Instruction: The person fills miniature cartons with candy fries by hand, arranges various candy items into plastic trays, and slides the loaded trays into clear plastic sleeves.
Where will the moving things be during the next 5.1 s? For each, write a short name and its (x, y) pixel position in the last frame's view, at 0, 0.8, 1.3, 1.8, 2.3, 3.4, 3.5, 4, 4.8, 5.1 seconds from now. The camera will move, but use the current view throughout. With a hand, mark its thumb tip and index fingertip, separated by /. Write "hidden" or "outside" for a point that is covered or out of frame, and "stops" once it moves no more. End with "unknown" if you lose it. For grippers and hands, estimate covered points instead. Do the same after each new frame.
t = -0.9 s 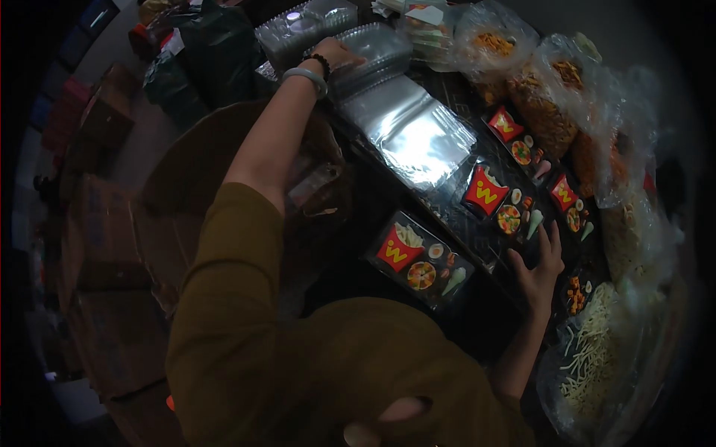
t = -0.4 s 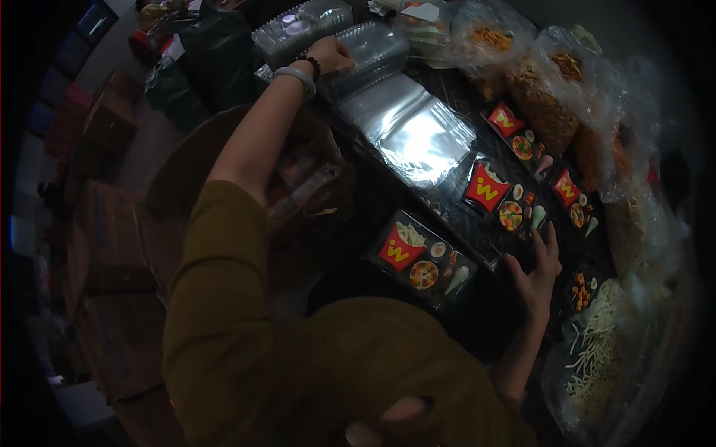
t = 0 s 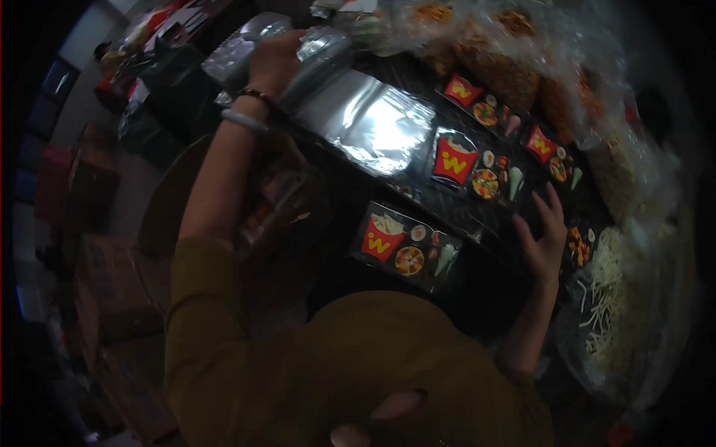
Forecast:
plastic tray of candy with red fries carton: (478, 171) (474, 172) (474, 171) (475, 171) (475, 170) (449, 183) (437, 177) (427, 161) (436, 169) (458, 206)
clear plastic tray lid: (313, 61) (475, 166) (475, 167) (475, 169) (477, 168) (450, 181) (437, 174) (428, 158) (438, 167) (459, 205)
clear plastic sleeve: (369, 121) (369, 121) (369, 121) (368, 122) (368, 122) (371, 123) (372, 123) (378, 125) (440, 170) (468, 202)
left hand: (296, 45)/(305, 36) (443, 148)/(431, 141) (430, 147)/(419, 136) (397, 173)/(400, 158) (401, 142)/(387, 146) (364, 147)/(382, 122) (366, 149)/(387, 123) (396, 182)/(420, 145) (475, 243)/(512, 220) (448, 203)/(518, 161)
right hand: (518, 219)/(536, 194) (479, 210)/(489, 147) (456, 196)/(463, 149) (454, 197)/(468, 147) (455, 197)/(471, 147) (446, 209)/(446, 154) (432, 203)/(430, 149) (409, 179)/(438, 134) (475, 213)/(477, 204) (510, 221)/(515, 203)

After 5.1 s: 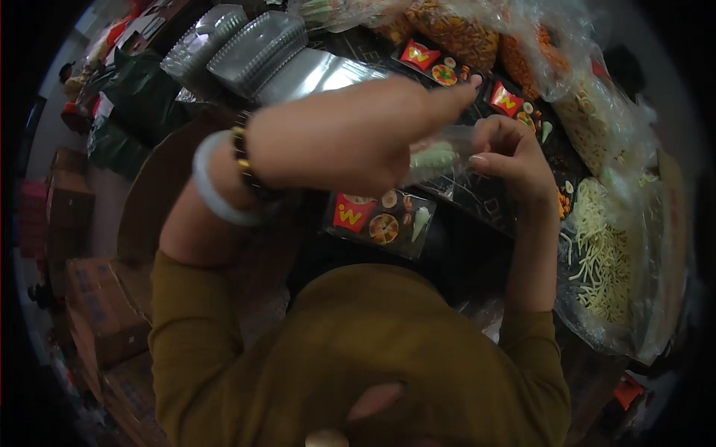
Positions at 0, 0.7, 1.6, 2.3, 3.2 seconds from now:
plastic tray of candy with red fries carton: (421, 159) (396, 189) (374, 197) (383, 196) (399, 196)
clear plastic tray lid: (421, 155) (396, 186) (374, 197) (383, 196) (399, 196)
clear plastic sleeve: (432, 155) (388, 173) (377, 181) (384, 181) (403, 180)
left hand: (403, 146)/(471, 95) (386, 142)/(390, 130) (382, 119)/(385, 118) (390, 109)/(402, 109) (380, 121)/(388, 116)
right hand: (475, 165)/(479, 146) (453, 197)/(443, 153) (422, 156)/(414, 142) (403, 112)/(400, 101) (449, 139)/(444, 135)

